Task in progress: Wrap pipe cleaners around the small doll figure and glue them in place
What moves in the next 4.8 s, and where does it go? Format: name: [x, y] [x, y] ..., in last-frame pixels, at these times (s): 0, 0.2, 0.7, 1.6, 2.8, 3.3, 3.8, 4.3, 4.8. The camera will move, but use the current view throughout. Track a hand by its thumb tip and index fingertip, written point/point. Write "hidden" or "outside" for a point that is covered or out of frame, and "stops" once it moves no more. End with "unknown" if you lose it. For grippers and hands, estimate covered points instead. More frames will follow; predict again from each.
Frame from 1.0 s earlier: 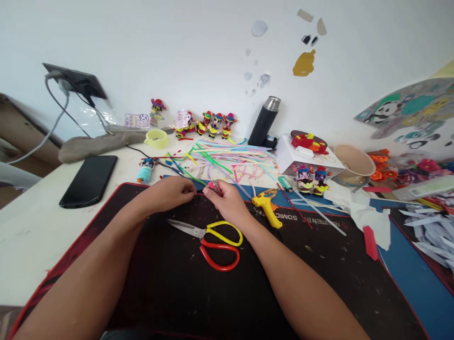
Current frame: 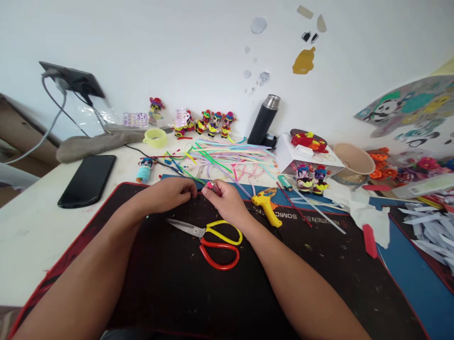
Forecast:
small pink doll figure: [211, 186] [212, 187] [211, 187] [217, 182] [218, 182] [217, 183] [218, 182] [216, 183] [220, 180]
short dark pipe cleaner piece: hidden [193, 191] [196, 190] [203, 185] [204, 181] [206, 184] stops
left hand: [189, 194]/[193, 197] [191, 194]/[197, 193] [196, 193]/[196, 192] [199, 187]/[201, 190] [203, 181]/[200, 183] [205, 184]/[204, 185] stops
right hand: [203, 189]/[210, 196] [202, 190]/[210, 196] [202, 190]/[210, 197] [208, 183]/[215, 191] [209, 183]/[220, 191] [208, 184]/[220, 193] [209, 183]/[217, 191] [207, 185]/[216, 192] [207, 181]/[213, 188]

